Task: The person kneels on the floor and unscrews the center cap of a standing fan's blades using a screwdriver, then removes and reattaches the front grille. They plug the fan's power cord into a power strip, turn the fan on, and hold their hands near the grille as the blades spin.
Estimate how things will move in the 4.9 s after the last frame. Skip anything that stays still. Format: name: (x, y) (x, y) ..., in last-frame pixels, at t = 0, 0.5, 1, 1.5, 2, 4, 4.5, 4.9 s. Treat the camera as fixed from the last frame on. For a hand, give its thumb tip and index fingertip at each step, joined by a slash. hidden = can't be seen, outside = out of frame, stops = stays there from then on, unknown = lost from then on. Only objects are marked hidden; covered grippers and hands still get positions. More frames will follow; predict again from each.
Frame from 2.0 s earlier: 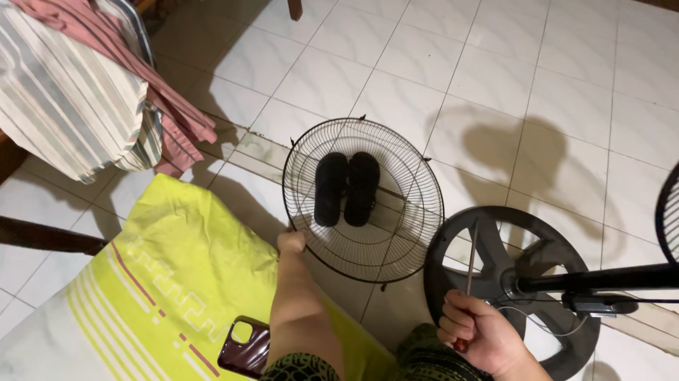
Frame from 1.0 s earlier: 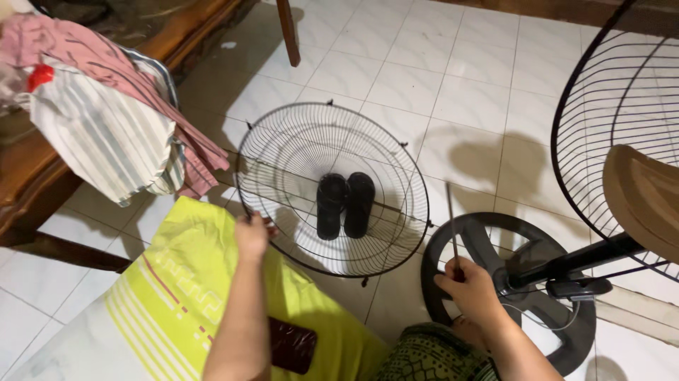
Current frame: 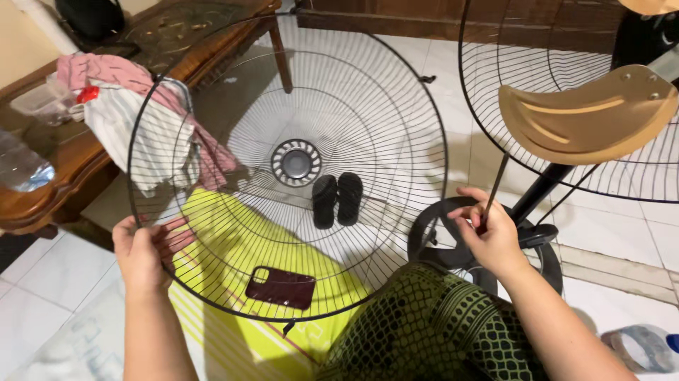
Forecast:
round black wire front grille: (292, 164) (281, 161) (327, 113) (284, 130) (305, 201) hidden (564, 207) (598, 184)
red-handled screwdriver: (492, 196) (410, 245) (319, 292) (309, 304) (361, 78) outside hidden hidden
left hand: (157, 228)/(144, 214) (135, 232)/(112, 221) (205, 184)/(193, 182) (175, 184)/(173, 178) (170, 125)/(185, 131) unknown
right hand: (459, 222)/(461, 193) (402, 256)/(409, 226) (344, 269)/(345, 266) (346, 257)/(343, 258) (342, 131)/(372, 130) outside outside outside

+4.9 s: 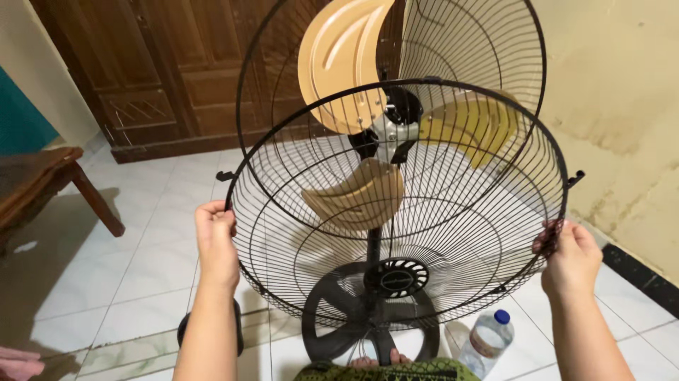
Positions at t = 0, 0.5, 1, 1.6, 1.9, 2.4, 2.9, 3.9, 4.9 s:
round black wire front grille: (395, 217) (401, 131) (391, 122) (389, 122) (389, 120) (407, 114) (404, 117) (405, 122) (375, 122)
left hand: (227, 211)/(227, 203) (223, 110)/(221, 112) (223, 104)/(221, 109) (219, 107)/(219, 110) (221, 107)/(221, 111) (226, 99)/(230, 111) (251, 101)/(229, 88) (272, 96)/(230, 77) (245, 110)/(216, 93)
right hand: (566, 220)/(552, 223) (580, 114)/(565, 121) (555, 103)/(544, 111) (554, 106)/(554, 107) (554, 104)/(549, 108) (560, 105)/(553, 106) (553, 111)/(535, 101) (532, 120)/(524, 117) (555, 90)/(555, 83)

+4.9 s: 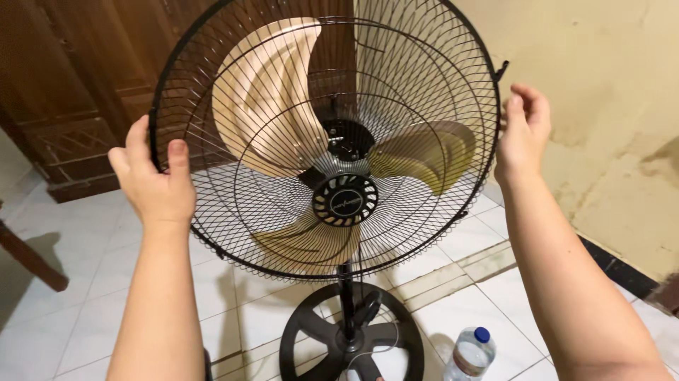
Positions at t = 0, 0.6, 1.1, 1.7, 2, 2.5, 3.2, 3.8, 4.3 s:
round black wire front grille: (332, 143) (324, 148) (322, 147) (334, 150) (356, 149) (364, 158) (370, 164) stops
left hand: (181, 141)/(144, 123) (174, 148)/(142, 129) (175, 147)/(142, 129) (186, 139)/(150, 120) (177, 140)/(148, 123) (223, 242)/(220, 231) (238, 244)/(233, 236) (270, 246)/(234, 243) (282, 244)/(238, 241)
right hand: (513, 99)/(512, 91) (496, 91)/(502, 71) (495, 91)/(493, 69) (498, 90)/(494, 70) (517, 106)/(504, 105) (507, 179)/(491, 187) (494, 194)/(480, 203) stops

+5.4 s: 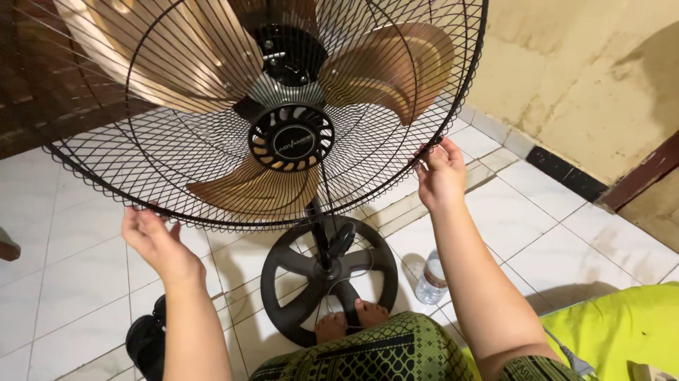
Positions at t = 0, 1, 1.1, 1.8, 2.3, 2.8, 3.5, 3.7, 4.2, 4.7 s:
round black wire front grille: (276, 106) (281, 96) (285, 96) (281, 88) (287, 87) (294, 86) (297, 95) (295, 99) (293, 93) (283, 91)
black standing fan with tan blades: (289, 101) (289, 101) (289, 101) (289, 101) (289, 101) (289, 101) (289, 101) (289, 101) (294, 108) (275, 95)
left hand: (143, 215)/(133, 208) (121, 195)/(122, 180) (121, 193)/(124, 178) (124, 194)/(120, 179) (66, 160)/(53, 143) (48, 102)/(41, 99) (33, 99)/(28, 92) (32, 106)/(13, 89) (263, 216)/(138, 217) (351, 221)/(269, 184)
right hand: (431, 149)/(439, 139) (445, 135)/(434, 138) (447, 131)/(437, 135) (451, 119)/(427, 136) (459, 116)/(433, 134) (453, 120)/(439, 122) (459, 123)/(448, 126) (431, 149)/(425, 143) (327, 196)/(330, 161) (317, 199)/(321, 171)

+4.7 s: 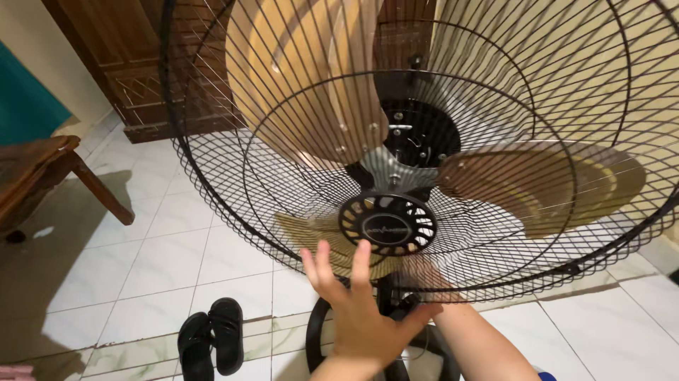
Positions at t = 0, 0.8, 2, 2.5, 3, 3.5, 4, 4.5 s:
round black wire front grille: (403, 159) (319, 202) (183, 232) (20, 283) stops
black standing fan with tan blades: (401, 167) (401, 187) (325, 207) (380, 221) stops
black fan switch box with cord: hidden hidden hidden outside outside outside outside (626, 165)
left hand: (438, 306)/(361, 244) (344, 241)/(301, 196) (249, 177)/(268, 164) outside/(389, 357) (430, 373)/(435, 380) (469, 259)/(485, 286) outside/(577, 269) (466, 107)/(426, 58)
right hand: (392, 253)/(403, 225) (395, 253)/(397, 238) (380, 254)/(381, 250) (408, 352)/(402, 356) outside/(471, 359) outside/(567, 367) outside (655, 176)/(612, 126)

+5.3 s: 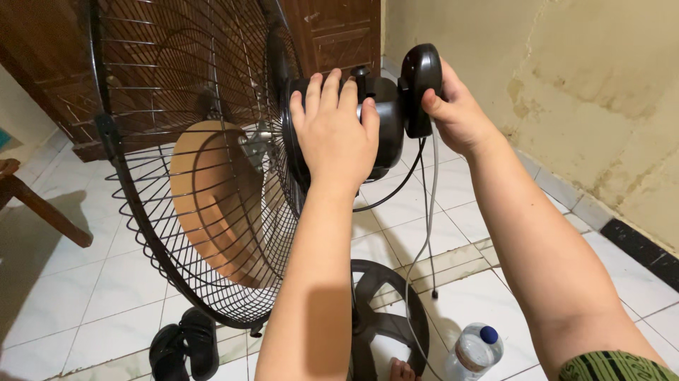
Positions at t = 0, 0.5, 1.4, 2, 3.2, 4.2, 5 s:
round black wire front grille: (149, 169) (149, 169) (149, 169) (231, 180) (293, 155) (300, 146) (321, 147)
black standing fan with tan blades: (292, 153) (292, 153) (292, 153) (331, 156) (335, 141) (327, 139) (337, 130)
black fan switch box with cord: (420, 90) (416, 94) (417, 112) (417, 112) hidden hidden hidden
left hand: (370, 102)/(351, 83) (366, 102)/(349, 84) (371, 100)/(344, 71) (301, 302)/(303, 303) (341, 257)/(313, 237) (342, 257)/(305, 252) (279, 240)/(271, 231)
right hand: (430, 97)/(417, 53) (424, 96)/(413, 58) (408, 170)/(448, 115) (334, 236)/(355, 213) (383, 187)/(383, 177) (358, 194)/(366, 179) (336, 234)/(343, 220)

